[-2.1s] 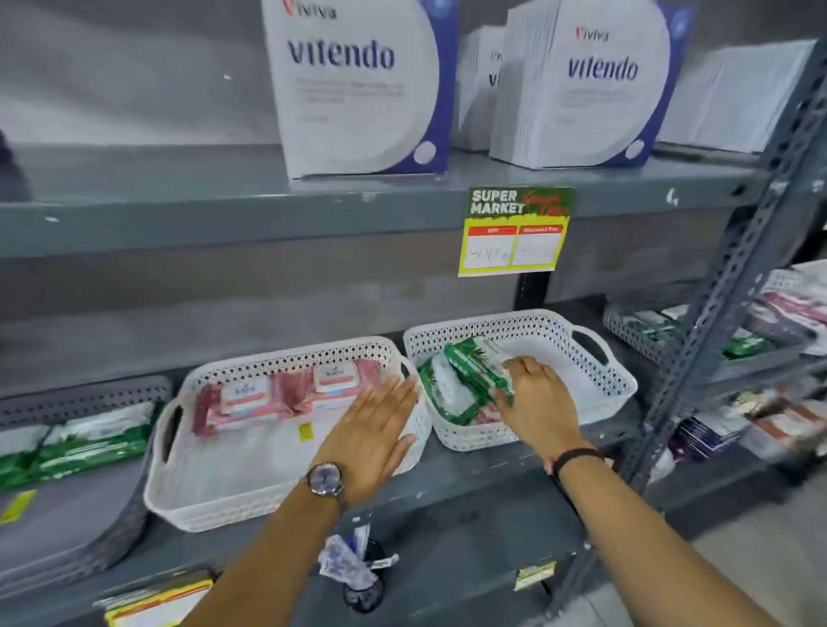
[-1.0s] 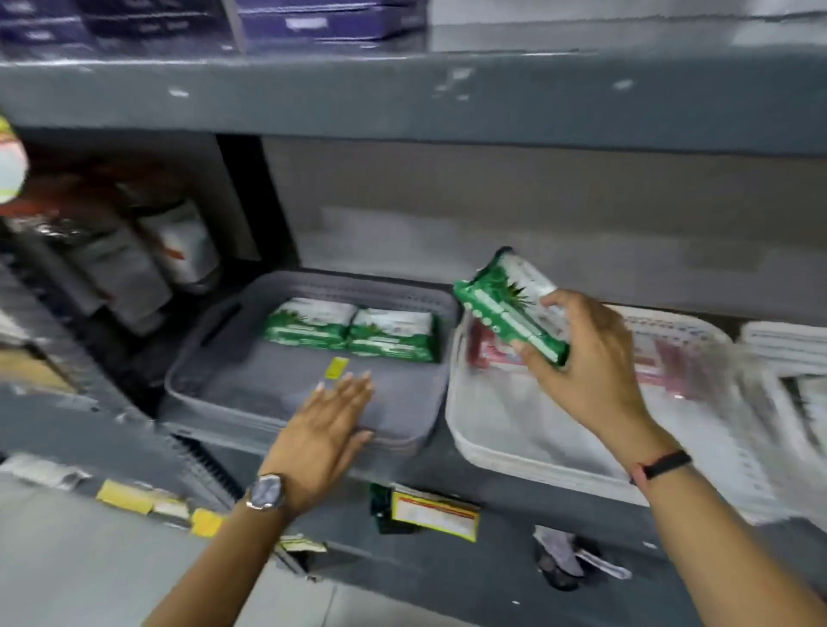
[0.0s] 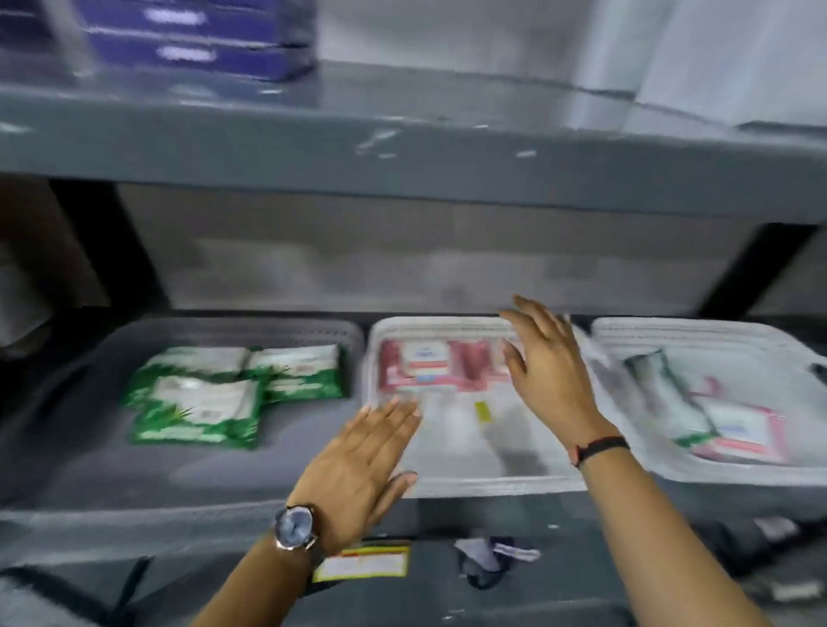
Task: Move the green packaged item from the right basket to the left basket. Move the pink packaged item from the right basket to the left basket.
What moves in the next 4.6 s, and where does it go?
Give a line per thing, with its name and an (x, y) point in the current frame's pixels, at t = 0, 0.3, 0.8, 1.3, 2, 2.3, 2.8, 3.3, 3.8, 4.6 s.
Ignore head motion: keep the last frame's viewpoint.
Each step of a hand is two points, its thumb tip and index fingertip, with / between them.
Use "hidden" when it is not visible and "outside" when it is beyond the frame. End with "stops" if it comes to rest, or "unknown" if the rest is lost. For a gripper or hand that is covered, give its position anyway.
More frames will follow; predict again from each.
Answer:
green and white wipes pack: (669, 398) (669, 398) (661, 393) (456, 313) (282, 414) (293, 416) stops
pink Kara wipes pack: (740, 430) (740, 430) (740, 430) (740, 430) (740, 430) (740, 430) (716, 429) (700, 358) (452, 400) (460, 403)
pink Kara wipes pack: (704, 387) (704, 387) (704, 387) (704, 387) (704, 387) (704, 387) (704, 387) (704, 387) (704, 387) (680, 390)
left hand: (417, 452)/(412, 409) (601, 479)/(586, 437) (607, 492)/(584, 459) (381, 465)/(368, 429) (243, 498)/(242, 455) (460, 466)/(451, 425) (613, 496)/(582, 464) (566, 488)/(541, 457) (455, 478)/(435, 444) (632, 480)/(593, 449)
right hand: (509, 344)/(502, 317) (725, 406)/(722, 376) (669, 404)/(684, 401) (469, 328)/(482, 293) (319, 373)/(325, 349) (570, 348)/(561, 323) (729, 449)/(706, 388) (686, 401)/(720, 331) (458, 427)/(451, 366) (686, 414)/(685, 363)

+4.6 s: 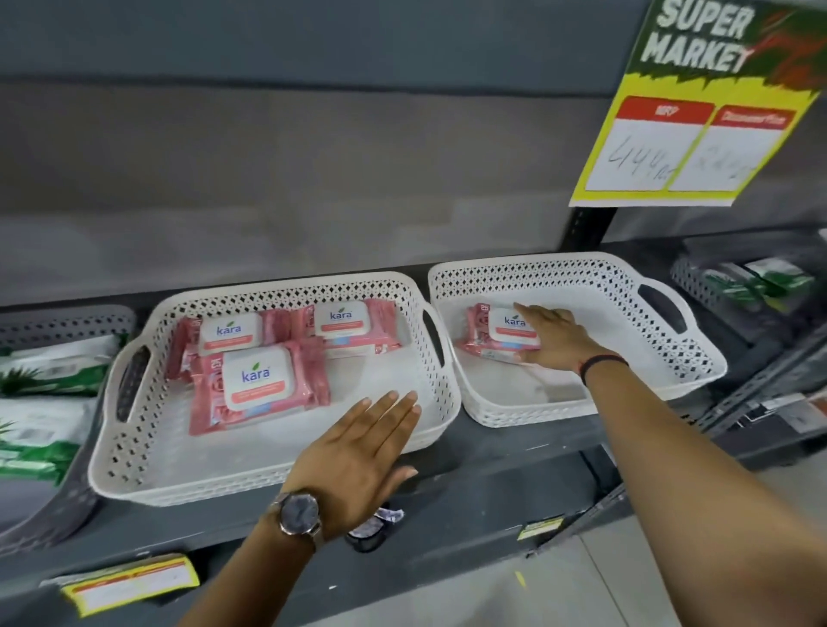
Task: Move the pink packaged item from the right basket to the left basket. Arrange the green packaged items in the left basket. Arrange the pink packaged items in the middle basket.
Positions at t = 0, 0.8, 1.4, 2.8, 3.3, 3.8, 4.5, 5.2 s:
green and white wipes pack: (36, 440) (36, 440) (36, 440) outside outside outside outside outside
green and white wipes pack: (6, 437) (6, 437) (6, 437) outside outside outside outside (7, 447)
pink Kara wipes pack: (507, 331) (346, 353) (350, 367) stops
left hand: (412, 442)/(398, 411) (207, 476)/(210, 444) outside outside outside outside outside (239, 416)/(245, 335)
right hand: (515, 354)/(517, 302) (353, 389)/(346, 329) (64, 406)/(46, 360) outside outside outside outside/(29, 351) (335, 398)/(336, 337)

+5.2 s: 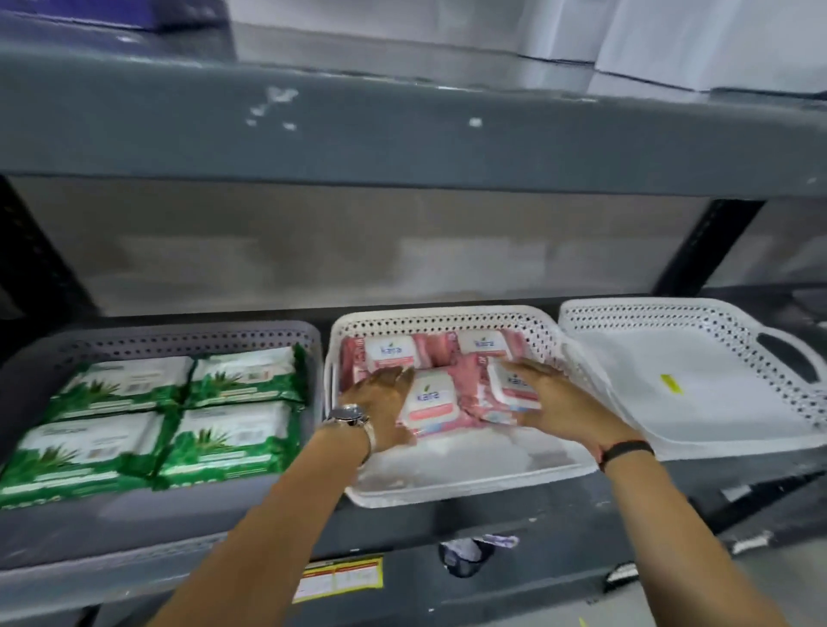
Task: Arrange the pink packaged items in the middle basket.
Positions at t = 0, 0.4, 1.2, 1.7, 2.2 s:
pink Kara wipes pack: (424, 402) (412, 407) (400, 411) stops
pink Kara wipes pack: (507, 389) (504, 396) (492, 401) stops
left hand: (415, 430)/(413, 356) (397, 433)/(401, 371) (405, 425)/(403, 371) (412, 426)/(411, 367) (429, 369)/(408, 336)
right hand: (504, 421)/(497, 364) (517, 412)/(494, 361) (504, 420)/(483, 369) (504, 418)/(481, 370) (473, 363)/(473, 328)

